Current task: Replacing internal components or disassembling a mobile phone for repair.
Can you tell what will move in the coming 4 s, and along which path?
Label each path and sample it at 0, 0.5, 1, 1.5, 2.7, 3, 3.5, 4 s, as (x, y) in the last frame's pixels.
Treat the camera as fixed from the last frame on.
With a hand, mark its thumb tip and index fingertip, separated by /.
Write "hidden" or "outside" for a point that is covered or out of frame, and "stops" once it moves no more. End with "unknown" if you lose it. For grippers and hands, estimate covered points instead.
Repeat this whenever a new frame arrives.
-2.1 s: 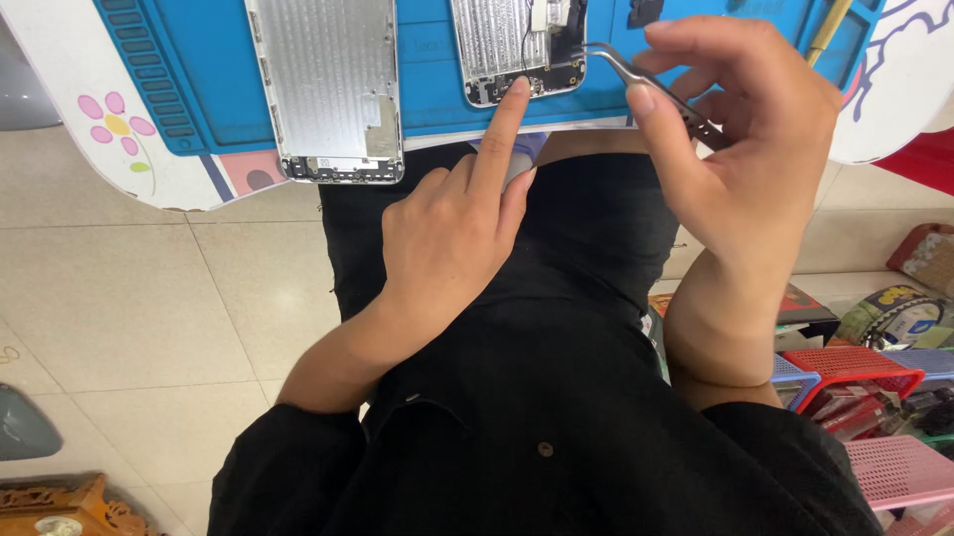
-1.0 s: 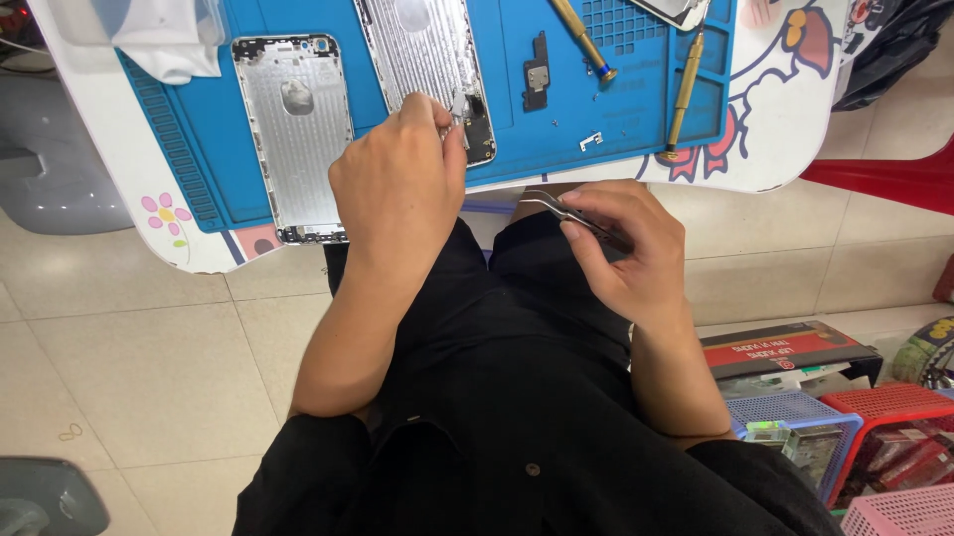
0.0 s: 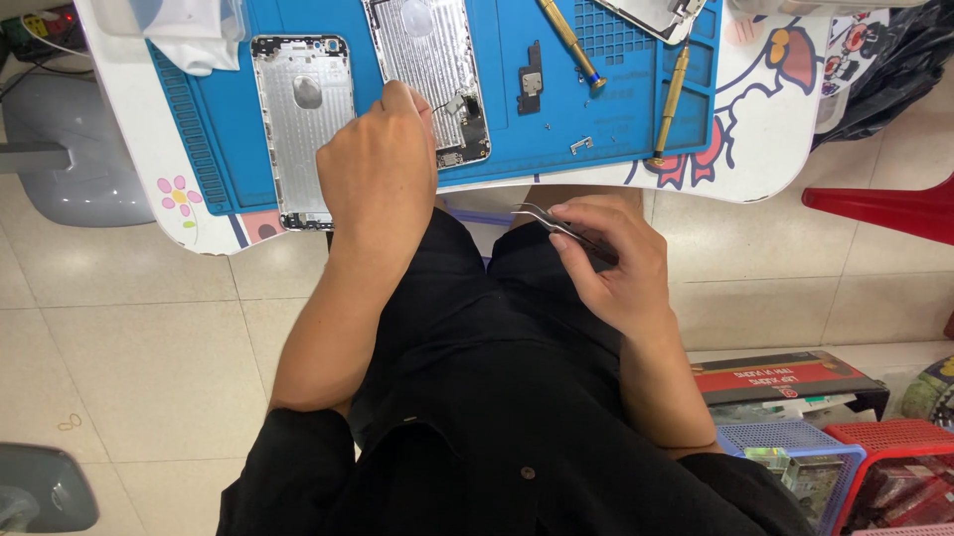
worn ribbed silver phone housing: (428, 63) (428, 63) (428, 63) (428, 63) (428, 63) (478, 117) (556, 243) (524, 245)
curved metal tweezers: (566, 231) (549, 241) (541, 263) (548, 244) (581, 309) (581, 298) hidden hidden
black charging port flex cable: (470, 138) (470, 138) hidden hidden (450, 138) (473, 240) (492, 312) (481, 300)
left hand: (425, 111)/(406, 116) (426, 115)/(405, 126) (512, 3)/(487, 29) unknown
right hand: (557, 233)/(563, 207) (540, 246)/(544, 220) (535, 266)/(537, 244) (538, 250)/(552, 195) (552, 312)/(560, 279) (558, 304)/(552, 284) (584, 272)/(580, 258) (557, 266)/(557, 253)

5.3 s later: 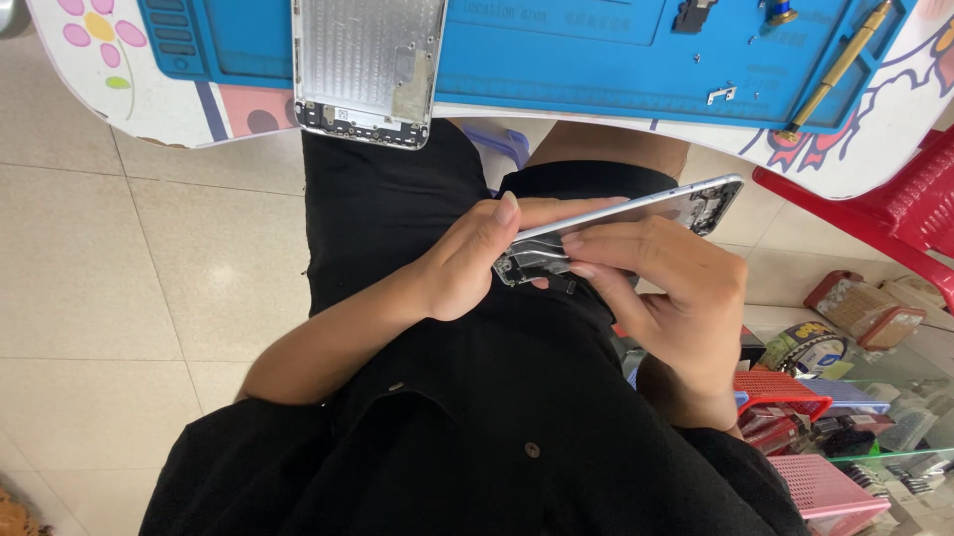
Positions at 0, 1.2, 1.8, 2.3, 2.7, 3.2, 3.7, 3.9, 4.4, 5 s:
curved metal tweezers: (563, 256) (598, 267) (599, 269) (593, 269) stops
black charging port flex cable: (540, 271) (554, 284) stops
left hand: (505, 196)/(608, 202) (559, 214)/(622, 211) (557, 211)/(621, 209) (550, 201)/(614, 207) stops
right hand: (573, 266)/(578, 245) (583, 269)/(585, 245) (586, 270)/(593, 252) (583, 264)/(585, 247) (586, 265)/(590, 241) (587, 262)/(600, 227) (585, 263)/(608, 236) (583, 262)/(607, 235) (579, 259)/(598, 226) (577, 261)/(596, 226)

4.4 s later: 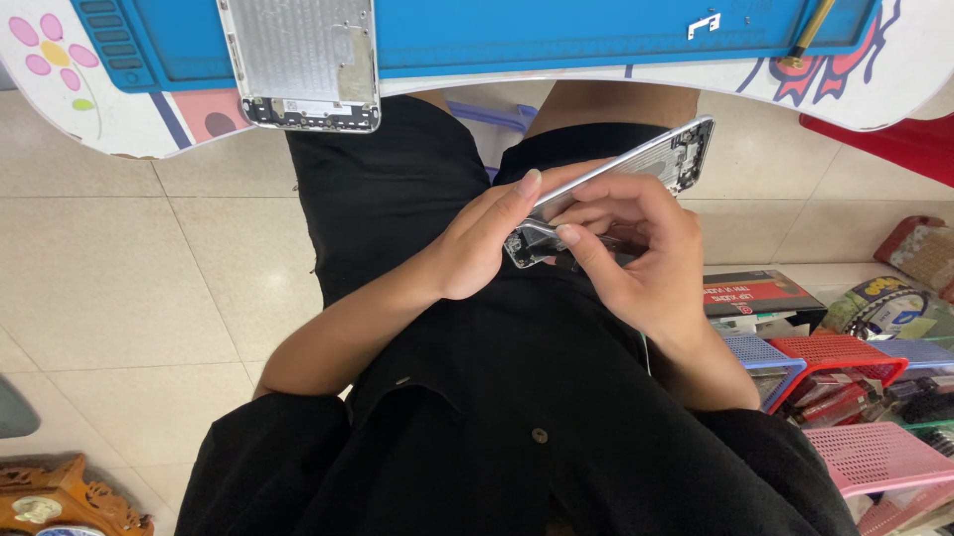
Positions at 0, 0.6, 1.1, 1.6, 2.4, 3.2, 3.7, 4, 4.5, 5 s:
worn ribbed silver phone housing: (611, 192) (610, 193) (607, 205) (606, 198) (611, 211) (609, 207) (614, 201) (608, 194) (428, 177) (48, 2)
curved metal tweezers: (581, 235) (578, 234) (586, 234) (582, 232) (584, 239) (586, 239) (591, 236) (592, 237) (613, 247) (570, 109)
black charging port flex cable: (541, 250) (540, 251) (542, 256) (542, 252) (544, 253) (547, 258) (551, 253) (542, 247) (527, 237) (505, 116)
left hand: (528, 173)/(600, 167) (527, 168)/(597, 165) (538, 176)/(597, 185) (534, 169)/(599, 169) (541, 178)/(604, 181) (544, 177)/(605, 180) (547, 173)/(610, 175) (534, 166)/(602, 164) (306, 161)/(387, 134) outside
right hand: (565, 229)/(581, 192) (563, 231)/(578, 193) (570, 231)/(586, 193) (570, 227)/(590, 186) (573, 232)/(611, 203) (575, 236)/(600, 202) (578, 233)/(611, 200) (584, 233)/(623, 199) (607, 241)/(659, 202) (559, 117)/(615, 62)

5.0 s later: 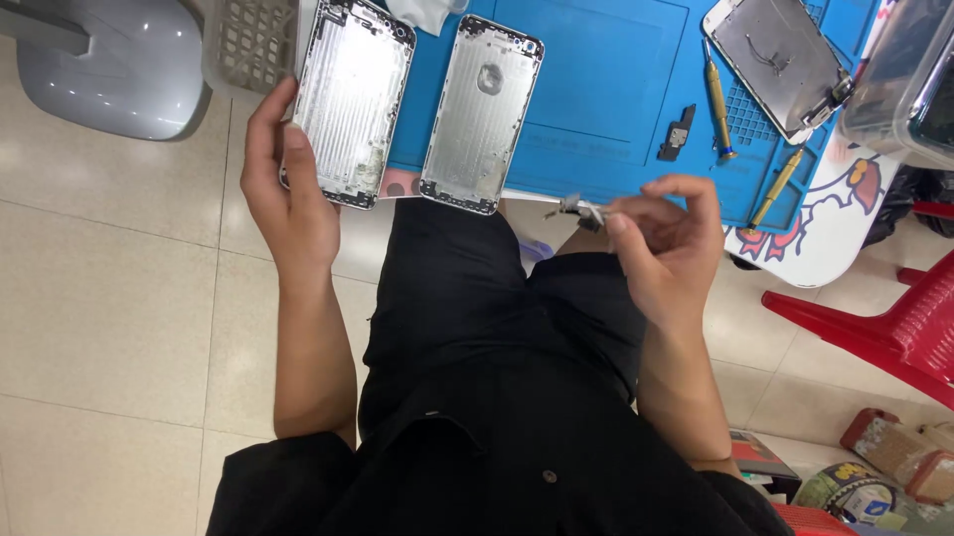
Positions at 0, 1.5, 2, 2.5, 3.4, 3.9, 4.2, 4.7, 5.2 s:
worn ribbed silver phone housing: (349, 101) (397, 133) stops
clean silver phone housing: (481, 116) (506, 101) (484, 168) (562, 290) (589, 282) (576, 248) (575, 232) (582, 218) (584, 217)
curved metal tweezers: (619, 217) (647, 94) (647, 94) (647, 94) hidden hidden hidden hidden hidden
black charging port flex cable: (581, 211) (584, 148) (607, 261) (600, 333) hidden hidden hidden (556, 302) (571, 296)
left hand: (288, 130)/(302, 93) (514, 181)/(465, 44) (455, 173)/(463, 151) (520, 274)/(580, 262) (543, 289)/(596, 274) (528, 258)/(578, 246) (525, 240)/(592, 231) (525, 226)/(597, 226) (526, 227)/(601, 227)
right hand: (617, 217)/(656, 191) (569, 168)/(594, 86) (591, 284)/(610, 237) (600, 334)/(594, 311) (575, 358)/(570, 341) (563, 319)/(553, 311) (558, 314)/(549, 303) (551, 311)/(550, 295) (545, 313)/(546, 301)

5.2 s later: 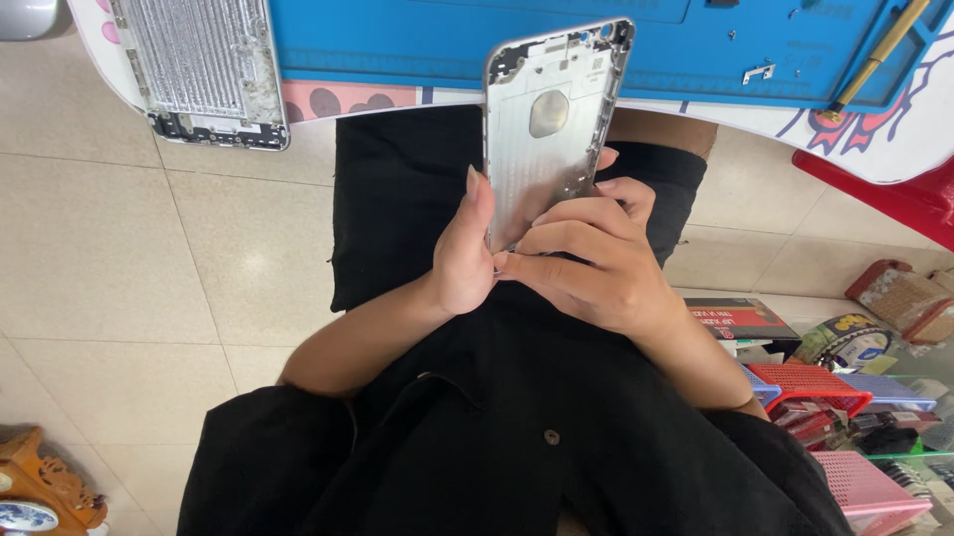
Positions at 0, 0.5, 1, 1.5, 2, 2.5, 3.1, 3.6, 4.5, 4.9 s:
clean silver phone housing: (547, 143) (531, 138) (537, 137) (537, 137) (528, 133) (527, 135) (533, 133) (529, 92) outside outside
black charging port flex cable: (540, 248) (560, 238) (563, 240) (562, 241) (558, 238) (553, 242) (556, 243) (551, 212) (515, 103) (532, 113)
left hand: (461, 167)/(582, 147) (452, 148)/(571, 126) (456, 150)/(576, 131) (455, 149)/(575, 125) (449, 147)/(568, 120) (445, 148)/(563, 116) (450, 150)/(567, 119) (448, 129)/(537, 119) (472, 178)/(482, 137) (485, 198)/(519, 180)
right hand: (509, 271)/(505, 261) (519, 272)/(531, 251) (524, 262)/(525, 262) (517, 266)/(521, 265) (518, 263)/(516, 258) (518, 266)/(510, 259) (515, 269)/(506, 260) (499, 232)/(492, 226) (476, 170)/(479, 131) (494, 181)/(491, 128)

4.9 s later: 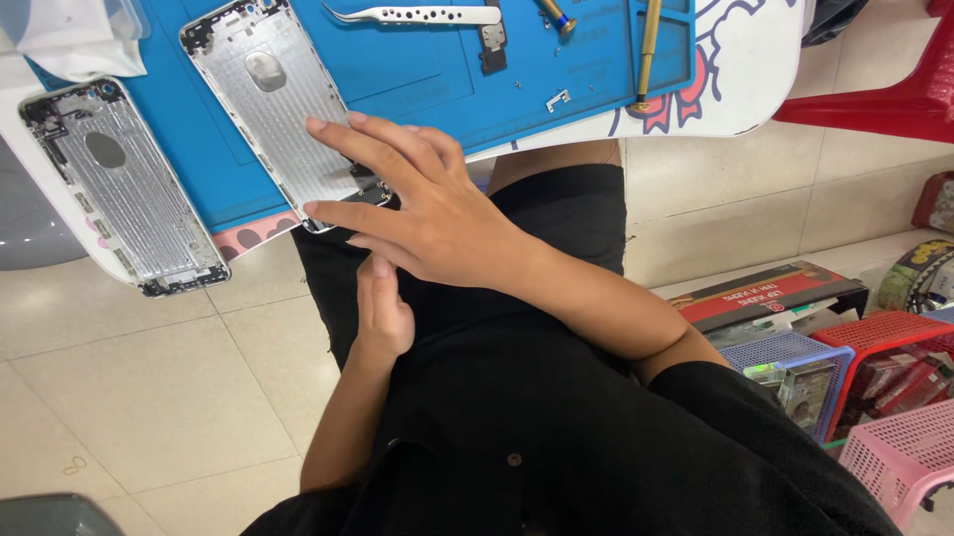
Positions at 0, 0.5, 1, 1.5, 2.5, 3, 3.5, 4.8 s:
slim gold screwdriver: (648, 48) (648, 48) (652, 38) (692, 79) (671, 220) (675, 182) (642, 147) (657, 132)
left hand: (379, 258)/(415, 231) (487, 237)/(523, 232) (499, 248)/(533, 244) (513, 265)/(539, 258) (536, 229)/(546, 221) (523, 217)/(532, 205) stops
right hand: (353, 248)/(318, 216) (565, 187)/(563, 164) (627, 108)/(637, 96) (708, 137)/(732, 156) (775, 193)/(721, 193) (778, 146)/(701, 137) (720, 122)/(682, 115) (705, 97)/(668, 90)

